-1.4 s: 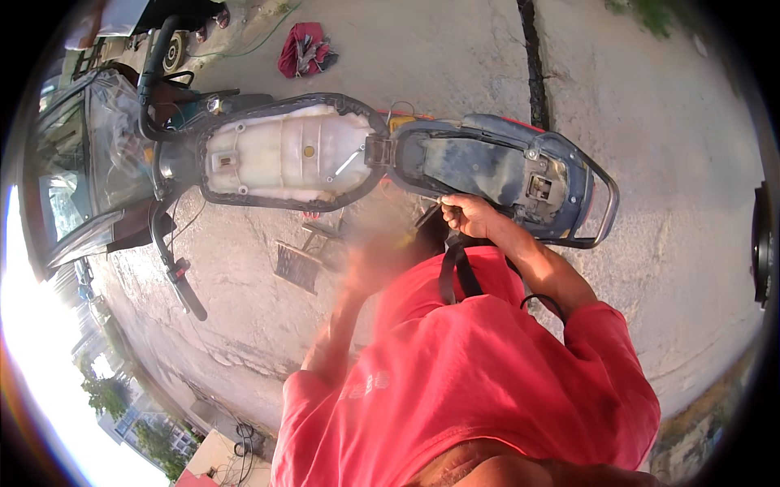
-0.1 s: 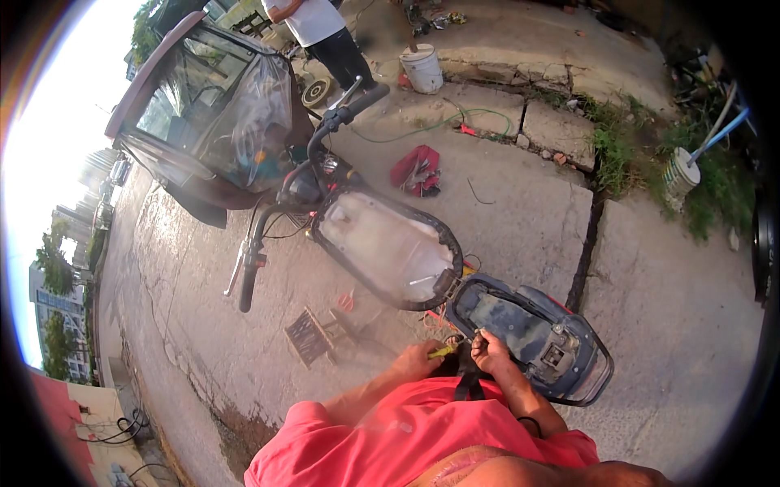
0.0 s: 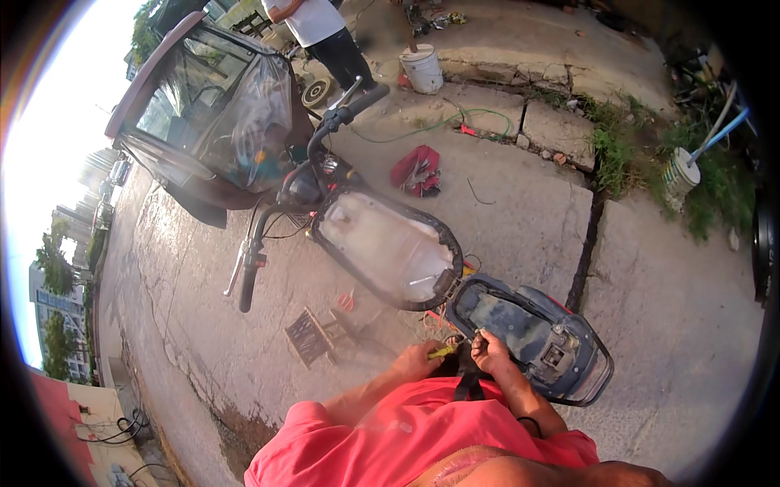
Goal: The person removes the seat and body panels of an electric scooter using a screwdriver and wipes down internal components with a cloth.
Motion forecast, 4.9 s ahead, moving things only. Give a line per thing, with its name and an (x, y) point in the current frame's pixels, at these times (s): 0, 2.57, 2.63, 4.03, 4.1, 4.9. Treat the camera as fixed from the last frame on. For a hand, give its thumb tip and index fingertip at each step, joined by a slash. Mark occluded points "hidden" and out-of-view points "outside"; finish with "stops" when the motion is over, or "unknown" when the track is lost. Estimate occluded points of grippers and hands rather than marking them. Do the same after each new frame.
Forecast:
yellow-handled screwdriver: (444, 351) (455, 334) (455, 334) (459, 315) hidden hidden
left hand: (440, 360)/(443, 348) (450, 343)/(450, 331) (451, 341)/(452, 330) (457, 320)/(456, 315) unknown
right hand: (482, 329)/(479, 333) (463, 326)/(462, 328) (463, 326)/(462, 326) (466, 327)/(467, 325) (467, 326)/(467, 325) (489, 313)/(489, 306)

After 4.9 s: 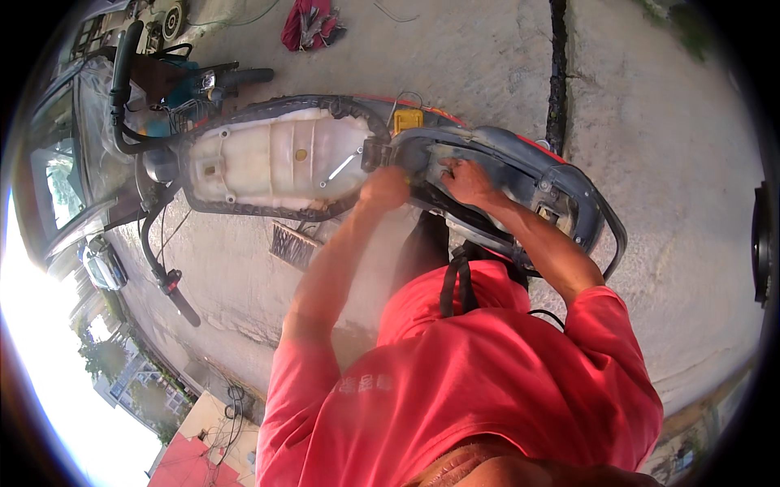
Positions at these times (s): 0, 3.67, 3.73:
right hand: (445, 174)/(442, 162) (618, 223)/(621, 215) (618, 221)/(621, 214)

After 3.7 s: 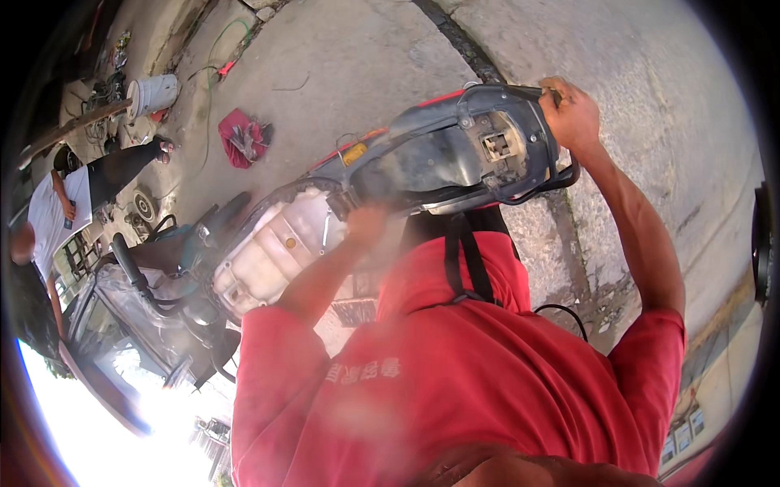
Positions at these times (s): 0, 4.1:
left hand: (375, 219)/(378, 208) (371, 199)/(372, 199)

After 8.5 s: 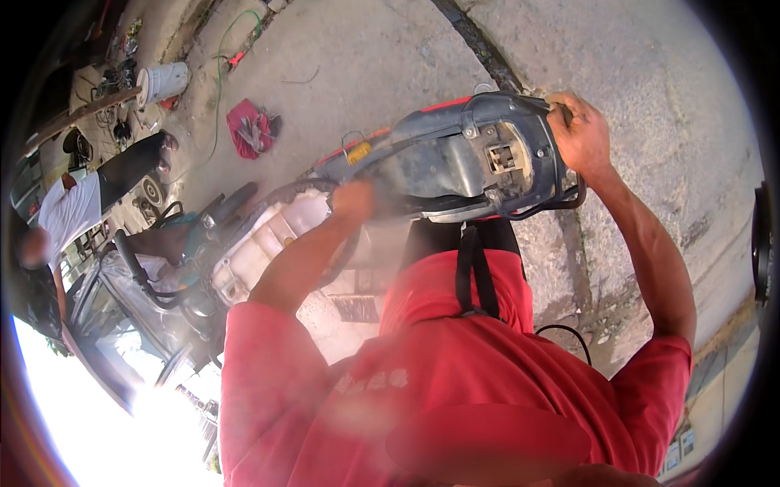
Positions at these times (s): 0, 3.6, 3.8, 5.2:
left hand: (365, 202)/(365, 189) (371, 191)/(367, 191) (367, 193)/(365, 189) (366, 183)/(364, 183)

